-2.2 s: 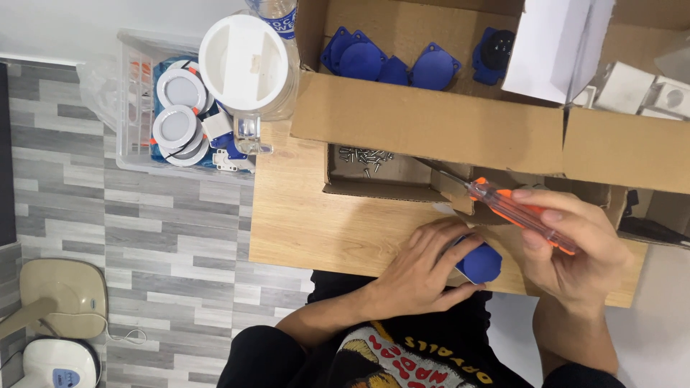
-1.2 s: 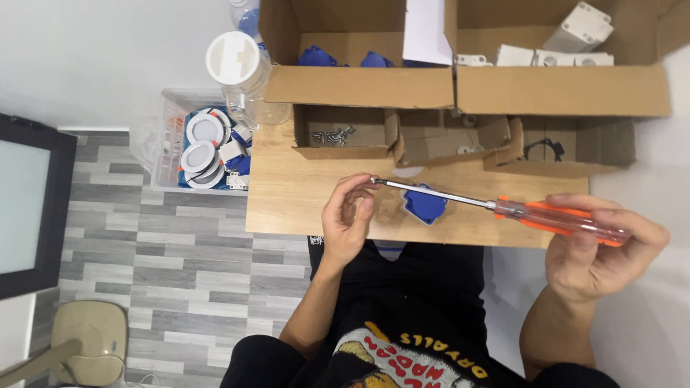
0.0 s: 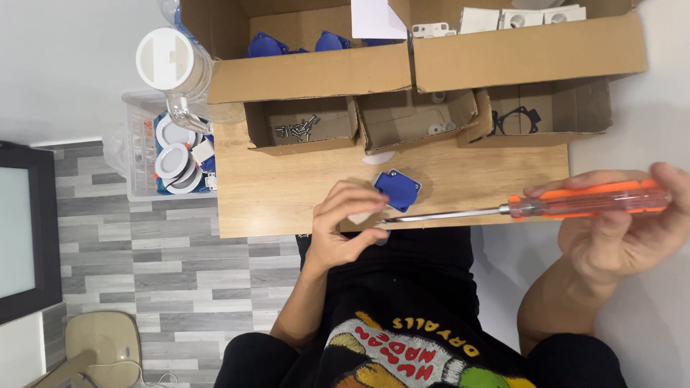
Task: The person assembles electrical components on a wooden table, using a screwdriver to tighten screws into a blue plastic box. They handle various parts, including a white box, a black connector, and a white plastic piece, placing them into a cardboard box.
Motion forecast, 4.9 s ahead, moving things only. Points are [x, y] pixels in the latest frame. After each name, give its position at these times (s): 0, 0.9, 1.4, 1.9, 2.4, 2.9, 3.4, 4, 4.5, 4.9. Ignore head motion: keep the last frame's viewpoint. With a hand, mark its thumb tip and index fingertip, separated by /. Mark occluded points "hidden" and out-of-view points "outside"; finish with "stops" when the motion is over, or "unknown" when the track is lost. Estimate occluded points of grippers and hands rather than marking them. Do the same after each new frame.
orange-handled screwdriver: [528, 208] [526, 202] [484, 204] [490, 208] [494, 217] [487, 214] [492, 218] [484, 217] [489, 230] [482, 218]
blue-lidded socket box: [397, 191] [397, 209] stops
small metal screw: [379, 222] [421, 211] [421, 206] [420, 206] [420, 205] [421, 207] [417, 204] [421, 210] stops
left hand: [391, 235]/[384, 208] [411, 229]/[407, 185] [416, 237]/[410, 188] stops
right hand: [619, 208]/[659, 170] [586, 201]/[635, 171] [505, 215]/[542, 181] [454, 207]/[537, 174] [520, 234]/[539, 199] [453, 225]/[533, 191] [522, 241]/[539, 202] [448, 221]/[514, 198] [525, 243]/[524, 222] [456, 234]/[499, 202]

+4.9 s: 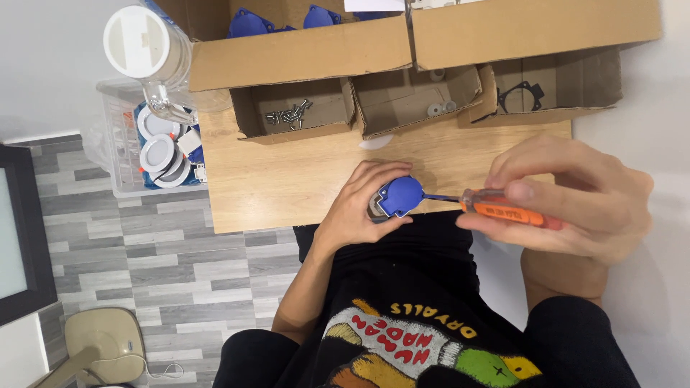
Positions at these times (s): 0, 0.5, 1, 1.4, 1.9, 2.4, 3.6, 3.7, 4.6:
orange-handled screwdriver: [487, 205] [482, 211] [489, 205] [488, 200] [539, 182] [438, 109] [417, 120] [452, 135] [510, 223]
small metal screw: hidden hidden hidden hidden hidden hidden [288, 98] [310, 111] [379, 227]
left hand: [416, 222]/[409, 172] [417, 222]/[410, 174] [417, 223]/[410, 173] [417, 224]/[410, 174] [420, 219]/[406, 173] [443, 306]/[452, 275] [427, 331]/[454, 322] [428, 335]/[456, 326] [373, 238]/[373, 214]
right hand: [459, 221]/[508, 187] [437, 242]/[513, 188] [478, 230]/[522, 187] [462, 213]/[529, 172] [599, 194]/[569, 183] [473, 120]/[523, 88] [452, 134]/[493, 115] [496, 150]/[540, 132] [570, 230]/[594, 212]

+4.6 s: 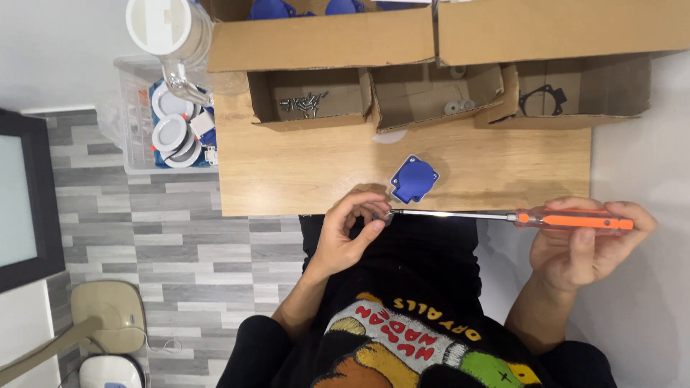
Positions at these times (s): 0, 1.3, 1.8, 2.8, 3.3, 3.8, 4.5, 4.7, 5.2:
orange-handled screwdriver: [523, 218] [524, 224] [536, 219] [517, 217] [507, 223] [514, 227] [502, 213] [502, 219] [505, 221]
blue-lidded socket box: [413, 179] [413, 179] [412, 180] [407, 199] stops
small metal screw: [389, 212] [398, 229] [413, 217] [425, 202] stops
left hand: [382, 222]/[384, 198] [402, 239]/[398, 228] [410, 202]/[428, 181] [426, 223]/[418, 189] stops
right hand: [584, 227]/[612, 211] [578, 228]/[627, 198] [589, 230]/[681, 205] [550, 245]/[509, 197] [564, 214]/[521, 225] [542, 230]/[563, 226] [481, 231]/[553, 215] [470, 249]/[552, 220] [495, 247]/[551, 214]

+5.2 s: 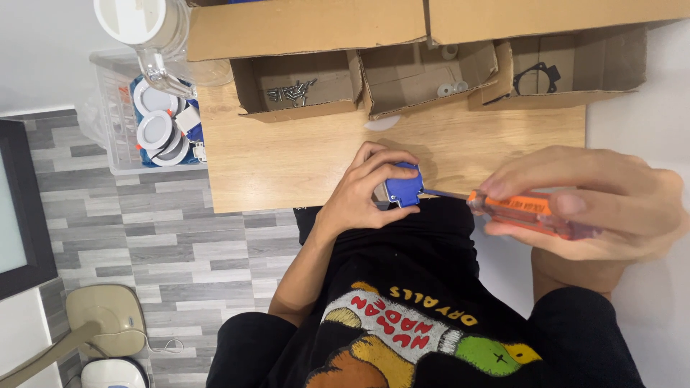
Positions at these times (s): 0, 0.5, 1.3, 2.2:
right hand: [492, 233]/[549, 198] [458, 204]/[540, 187] [450, 221]/[525, 203] [459, 217]/[532, 184]

